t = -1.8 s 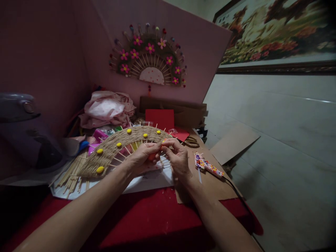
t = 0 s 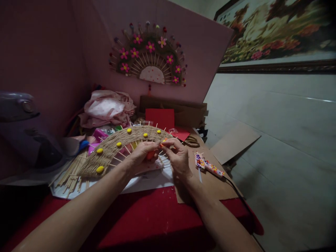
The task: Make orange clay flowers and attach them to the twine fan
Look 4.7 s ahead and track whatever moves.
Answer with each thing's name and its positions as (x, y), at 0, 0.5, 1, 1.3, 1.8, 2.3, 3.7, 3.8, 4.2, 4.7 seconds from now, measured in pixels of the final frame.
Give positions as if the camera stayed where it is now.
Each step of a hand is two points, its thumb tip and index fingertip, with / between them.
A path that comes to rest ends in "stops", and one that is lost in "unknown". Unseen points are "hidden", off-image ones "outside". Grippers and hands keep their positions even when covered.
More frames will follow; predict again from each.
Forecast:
small orange clay petal: (161, 146) (161, 145) (161, 146) (161, 145) (162, 137) (164, 139) stops
left hand: (163, 143)/(159, 151) (163, 144)/(159, 150) (163, 143)/(159, 150) (163, 144)/(159, 149) (164, 139)/(164, 137) (162, 137)/(163, 139) (161, 138)/(163, 138) (160, 137)/(161, 138) (159, 141)/(161, 141) (160, 140)/(164, 139)
right hand: (162, 147)/(162, 146) (163, 146)/(162, 144) (162, 146)/(162, 145) (165, 145)/(164, 141) (182, 135)/(180, 138) (181, 136)/(179, 139) stops

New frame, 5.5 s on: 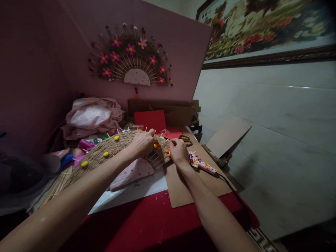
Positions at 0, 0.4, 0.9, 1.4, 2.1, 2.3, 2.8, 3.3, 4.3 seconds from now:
orange clay lump: hidden hidden hidden hidden hidden hidden hidden (138, 154) (133, 162)
left hand: (154, 143)/(154, 144) (153, 144)/(156, 145) (147, 142)/(152, 141) (147, 146)/(153, 144) (146, 147)/(151, 145) (148, 146)/(154, 144) (150, 146)/(157, 144) (145, 139)/(147, 140) (145, 161)/(144, 161)
right hand: (169, 140)/(169, 142) (169, 140)/(169, 142) (169, 140)/(169, 142) (169, 140)/(169, 142) (168, 141)/(169, 143) (168, 141)/(169, 143) (168, 140)/(169, 142) (162, 143)/(159, 146) (142, 166)/(142, 169)

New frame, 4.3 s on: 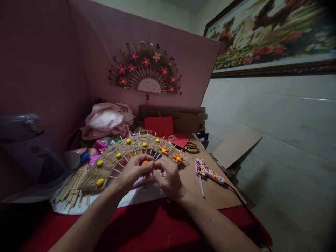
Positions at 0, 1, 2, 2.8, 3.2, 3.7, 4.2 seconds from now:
orange clay lump: (145, 164) (146, 164) (145, 165) (145, 168) (143, 168) (144, 173) (142, 173)
small orange clay petal: hidden hidden (157, 159) (150, 165) (157, 159) (155, 161) (156, 158)
left hand: (157, 164)/(155, 163) (153, 164)/(153, 158) (150, 156)/(150, 157) (152, 155)/(153, 161) (148, 153)/(151, 160) (156, 161)/(153, 165) (152, 160)/(150, 159)
right hand: (154, 168)/(153, 171) (154, 164)/(152, 165) (159, 160)/(157, 158) (150, 167)/(151, 166) (158, 159)/(157, 159) (155, 161)/(156, 161) (158, 158)/(156, 157)

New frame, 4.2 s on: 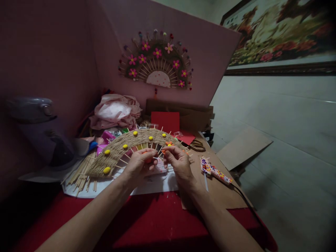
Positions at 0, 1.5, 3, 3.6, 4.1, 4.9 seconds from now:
orange clay lump: (149, 165) (152, 166) (150, 168) (148, 163) (147, 159) (147, 156)
left hand: (159, 153)/(157, 152) (163, 152)/(159, 162) (163, 153)/(160, 160) (164, 154)/(159, 160) (152, 153)/(153, 152) (150, 150)/(153, 151)
right hand: (165, 151)/(163, 151) (162, 154)/(161, 154) (161, 158)/(161, 158) (162, 157)/(159, 157) (167, 151)/(166, 150) (169, 149)/(167, 149)

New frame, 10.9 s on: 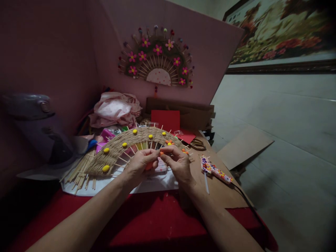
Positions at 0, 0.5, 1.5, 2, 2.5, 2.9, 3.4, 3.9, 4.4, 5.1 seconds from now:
small orange clay petal: (161, 153) (161, 153) (160, 153) (160, 152) (160, 152) (160, 152) (164, 152) (167, 145) stops
left hand: (161, 150)/(158, 159) (161, 150)/(158, 159) (160, 150)/(157, 159) (160, 150)/(158, 158) (161, 152)/(159, 158) (162, 151)/(159, 157) (166, 152)/(164, 151) (165, 145)/(166, 145) (166, 146)/(167, 146) (163, 144)/(165, 144)
right hand: (161, 154)/(160, 153) (162, 153)/(161, 153) (161, 153)/(160, 153) (163, 152)/(161, 150) (162, 152)/(161, 151) (164, 152)/(162, 150) (186, 138)/(184, 140) (182, 139)/(180, 142) stops

